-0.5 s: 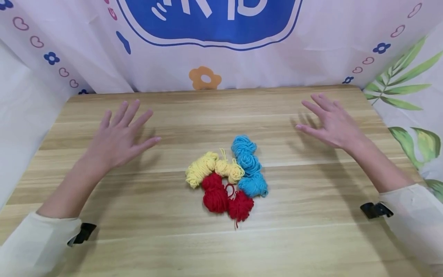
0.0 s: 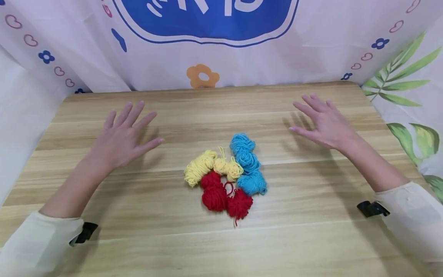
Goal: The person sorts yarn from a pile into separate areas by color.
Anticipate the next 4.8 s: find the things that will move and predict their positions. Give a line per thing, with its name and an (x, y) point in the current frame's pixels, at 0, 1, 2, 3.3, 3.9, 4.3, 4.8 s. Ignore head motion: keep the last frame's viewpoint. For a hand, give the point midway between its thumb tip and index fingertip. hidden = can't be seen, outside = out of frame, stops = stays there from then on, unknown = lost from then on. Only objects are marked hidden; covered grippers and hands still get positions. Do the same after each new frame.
right hand: (286, 115) (272, 125) (265, 127) (255, 134) (250, 139) (246, 142) (243, 143)

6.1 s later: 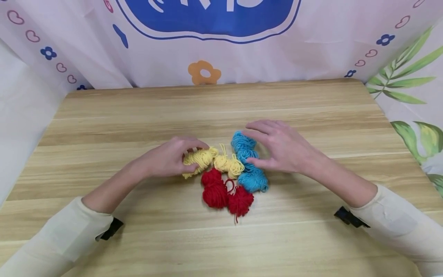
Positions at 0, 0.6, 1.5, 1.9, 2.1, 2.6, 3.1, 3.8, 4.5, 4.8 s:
large yellow yarn bundle: (200, 161) (196, 157) (187, 147) (183, 143) (180, 141) (176, 139) (170, 134) (160, 129) (153, 125) (149, 124)
left hand: (197, 158) (193, 154) (184, 144) (179, 139) (177, 138) (172, 135) (166, 131) (156, 124) (148, 120) (145, 119)
right hand: (237, 146) (233, 152) (227, 159) (225, 163) (225, 164) (223, 168) (223, 170) (222, 170) stops

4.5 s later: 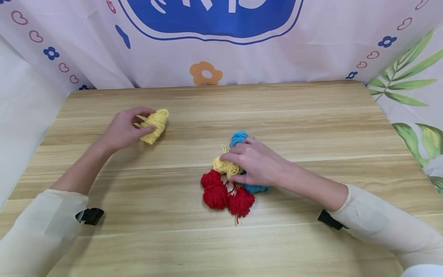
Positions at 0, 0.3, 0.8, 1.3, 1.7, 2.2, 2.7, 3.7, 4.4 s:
large yellow yarn bundle: (155, 125) (151, 124) (148, 122) (144, 122) stops
small yellow yarn bundle: (226, 167) (226, 167) (225, 168) (224, 168) (224, 167) (223, 167) (223, 166) (224, 161) (222, 158)
left hand: (150, 120) (147, 119) (143, 118) (140, 117) (138, 117) stops
right hand: (220, 171) (219, 171) (219, 170) (217, 171) (218, 170) (218, 168) (218, 167) (220, 162) (218, 160)

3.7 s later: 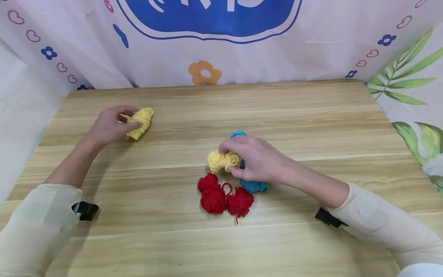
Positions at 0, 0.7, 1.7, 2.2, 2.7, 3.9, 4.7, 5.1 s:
small yellow yarn bundle: (223, 161) (221, 158) (218, 153) (214, 148) (212, 143) (205, 134) (203, 129) (201, 128)
right hand: (218, 162) (217, 160) (213, 154) (209, 149) (207, 145) (201, 134) (198, 130) (196, 129)

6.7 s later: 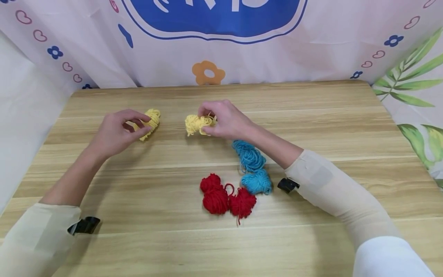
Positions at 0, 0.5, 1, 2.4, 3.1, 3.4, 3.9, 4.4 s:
small yellow yarn bundle: (199, 124) (196, 122) (196, 121) (188, 116) (182, 115) (180, 116) stops
left hand: (145, 126) (151, 131) (156, 133) (159, 143) (160, 147) (162, 149) stops
right hand: (195, 125) (193, 124) (192, 122) (185, 117) (179, 115) (178, 116) stops

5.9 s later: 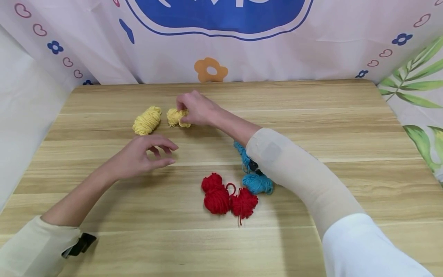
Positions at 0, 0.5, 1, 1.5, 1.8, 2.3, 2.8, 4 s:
left hand: (170, 157) (171, 157) (170, 158) (173, 157) (176, 157) (185, 159) (194, 161) (206, 171)
right hand: (177, 117) (179, 116) (176, 117) (177, 117) (179, 117) (184, 117) (191, 118) (208, 118)

